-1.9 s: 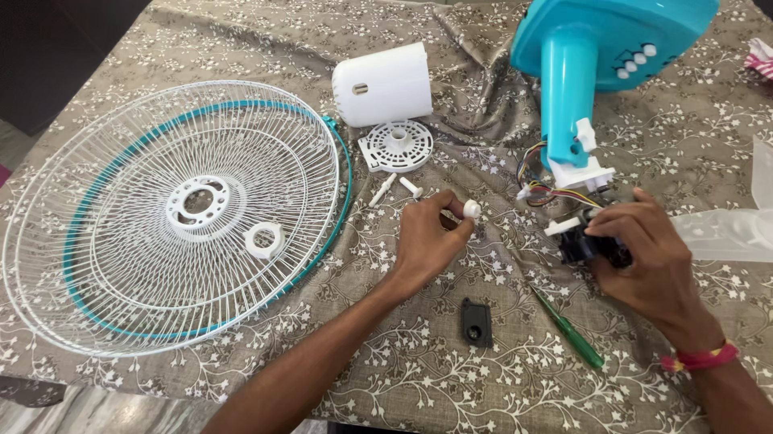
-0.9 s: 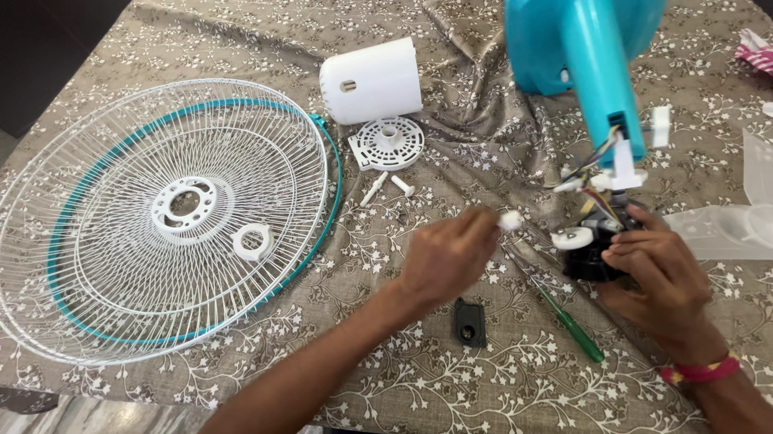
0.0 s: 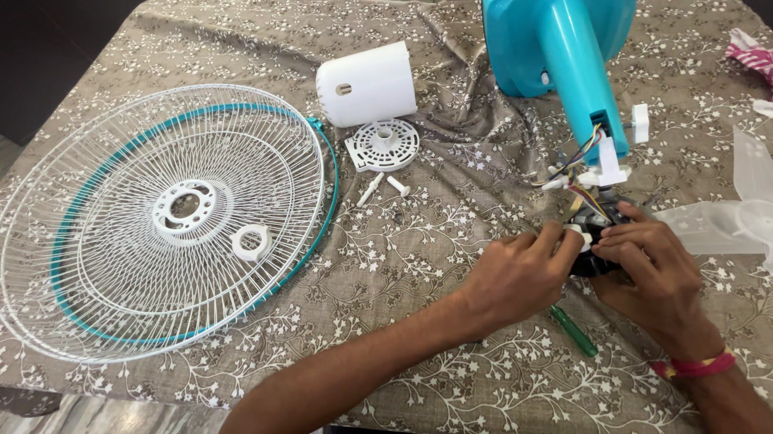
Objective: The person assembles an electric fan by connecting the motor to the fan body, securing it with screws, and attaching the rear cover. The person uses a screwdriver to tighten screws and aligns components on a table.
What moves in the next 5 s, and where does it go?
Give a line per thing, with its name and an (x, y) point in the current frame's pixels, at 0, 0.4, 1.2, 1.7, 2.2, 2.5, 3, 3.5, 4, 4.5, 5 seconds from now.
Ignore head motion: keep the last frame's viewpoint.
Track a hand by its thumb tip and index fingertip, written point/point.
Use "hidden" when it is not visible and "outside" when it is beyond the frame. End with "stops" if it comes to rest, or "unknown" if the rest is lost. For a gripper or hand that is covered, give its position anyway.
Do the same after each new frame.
black and grey fan motor: (603, 239) (604, 240) (603, 240) (603, 241) (598, 243) (601, 241) (609, 237) (610, 238) (594, 236) (588, 237) (581, 233)
teal fan base with neck: (565, 55) (570, 58) (572, 57) (572, 59) (560, 59) (575, 59) (597, 58) (594, 60) (565, 59) (545, 60) (464, 80)
small white gear: (585, 241) (586, 239) (587, 236) (585, 228) (575, 226) (570, 219) (574, 228) (560, 217) (544, 219) (486, 221) (369, 182)
left hand: (555, 257)/(563, 236) (572, 250)/(572, 230) (581, 247)/(586, 231) (576, 241)/(580, 222) (571, 231)/(572, 218) (557, 219)/(561, 224) (557, 225)/(561, 221) (545, 221)/(545, 209) (528, 211)/(533, 219) (478, 209)/(480, 212) (369, 188)/(369, 169)
right hand: (596, 267)/(599, 251) (591, 261)/(595, 239) (591, 258)/(610, 230) (585, 257)/(619, 235) (585, 260)/(604, 235) (590, 256)/(611, 232) (604, 249)/(604, 228) (602, 250)/(611, 234) (585, 259)/(579, 239) (577, 266)/(565, 246) (573, 277)/(554, 249)

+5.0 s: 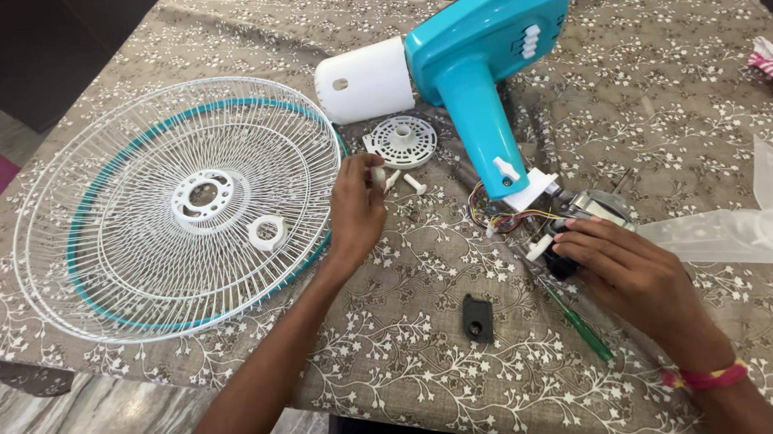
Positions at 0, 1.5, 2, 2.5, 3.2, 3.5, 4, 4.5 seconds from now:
black and grey fan motor: (587, 229) (529, 219) stops
small white gear: (377, 175) (370, 175) (399, 190) (392, 187) (406, 197) (409, 199) (416, 193) (423, 189)
thin white plastic shaft: (391, 181) (410, 179) (408, 183) (410, 181) (414, 194) (411, 195) (407, 196) (412, 192)
left hand: (377, 181)/(378, 163) (375, 185)/(374, 161) (405, 202)/(394, 180) (400, 199)/(391, 174) (412, 205)/(404, 180) (417, 208)/(407, 181) (425, 205)/(400, 168) (418, 195)/(408, 181)
right hand: (578, 273)/(560, 245) (416, 186)/(411, 171) (424, 185)/(427, 172) (432, 179)/(434, 169) (416, 197)/(422, 185) (415, 195)/(431, 197) (435, 173)/(438, 205) (440, 169)/(440, 202)

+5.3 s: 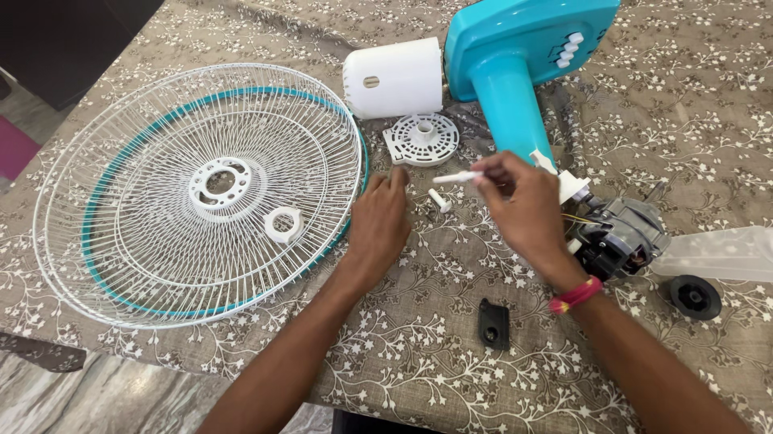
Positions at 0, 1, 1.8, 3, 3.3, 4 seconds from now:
black and grey fan motor: (618, 239) (618, 239) (625, 252) (638, 242) (646, 240) (679, 228)
thin white plastic shaft: (457, 177) (426, 191) stops
left hand: (393, 201)/(402, 182) (402, 187)/(411, 169) (472, 242)/(464, 241) (599, 300)/(579, 233) (613, 297)/(590, 236) (690, 282)/(633, 214)
right hand: (477, 181)/(474, 171) (554, 163)/(554, 152) (611, 192)/(603, 189) (651, 213)/(633, 196) (684, 195)/(673, 180) (741, 179)/(696, 196)

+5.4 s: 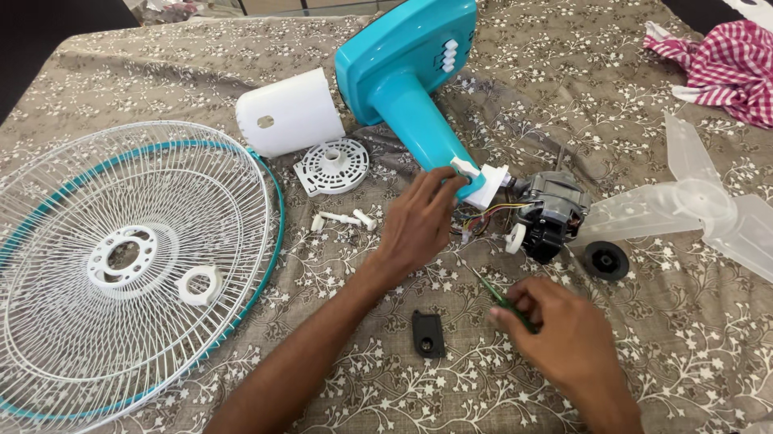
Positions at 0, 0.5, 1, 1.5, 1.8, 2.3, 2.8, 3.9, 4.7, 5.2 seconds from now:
green screwdriver: (505, 303) (526, 278) (574, 286) (567, 267) (561, 261) (556, 264) (552, 261) (560, 258) (588, 255) (613, 242)
left hand: (447, 202)/(459, 182) (481, 228)/(475, 204) (525, 260)/(518, 211) (535, 259)/(540, 200) (539, 259)/(541, 199) (535, 258)/(539, 198) (536, 257)/(541, 199) (537, 256)/(542, 197) (537, 261)/(527, 191) (539, 264)/(526, 183)
right hand: (493, 314)/(514, 313) (533, 291)/(529, 288) (558, 272)/(574, 264) (556, 259)/(571, 251) (552, 253)/(564, 237) (547, 256)/(553, 243) (542, 257)/(549, 240) (551, 242)/(566, 243) (573, 243)/(571, 242) (597, 244)/(599, 234)

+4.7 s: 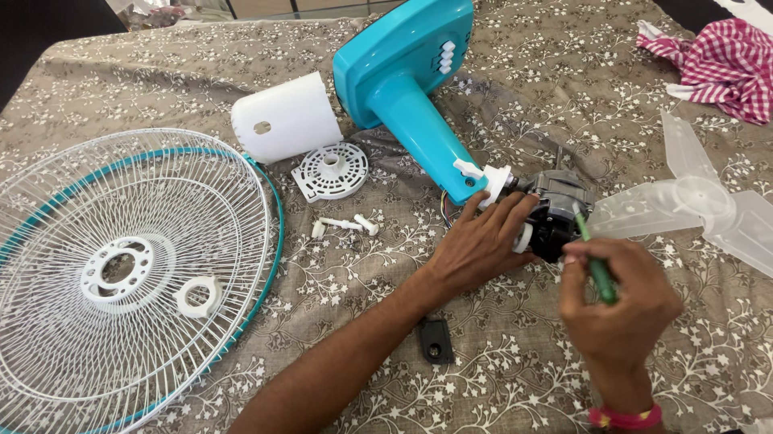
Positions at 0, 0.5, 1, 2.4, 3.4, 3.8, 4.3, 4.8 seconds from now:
green screwdriver: (594, 258) (617, 243) (612, 249) (515, 244) (490, 236) (475, 225) stops
left hand: (540, 263)/(529, 193) (543, 267)/(529, 186) (519, 259)/(524, 186) (512, 239)/(525, 234) (483, 236)/(486, 227) (470, 229)/(474, 223) (476, 233)/(478, 221) (478, 232)/(477, 221)
right hand: (578, 246)/(576, 245) (602, 246)/(603, 235) (596, 248)/(609, 230) (514, 260)/(539, 235) (527, 265)/(542, 182) stops

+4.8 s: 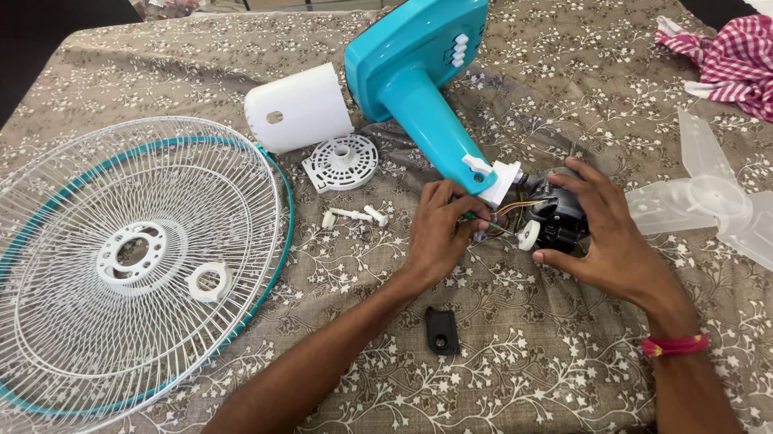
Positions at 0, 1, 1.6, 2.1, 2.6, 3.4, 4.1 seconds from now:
green screwdriver: (483, 221) (492, 231) (496, 235) (499, 236) (490, 238) stops
left hand: (486, 227)/(485, 216) (472, 228)/(479, 221) (465, 234)/(485, 227) (471, 230)/(488, 225) (480, 248)/(478, 226) (491, 248)/(475, 229) (489, 249)/(474, 232)
right hand: (533, 262)/(551, 180) (541, 268)/(546, 182) (542, 272)/(547, 184) (545, 274)/(552, 183) (550, 271)/(556, 181) (549, 268)/(558, 181) (541, 268)/(556, 185)

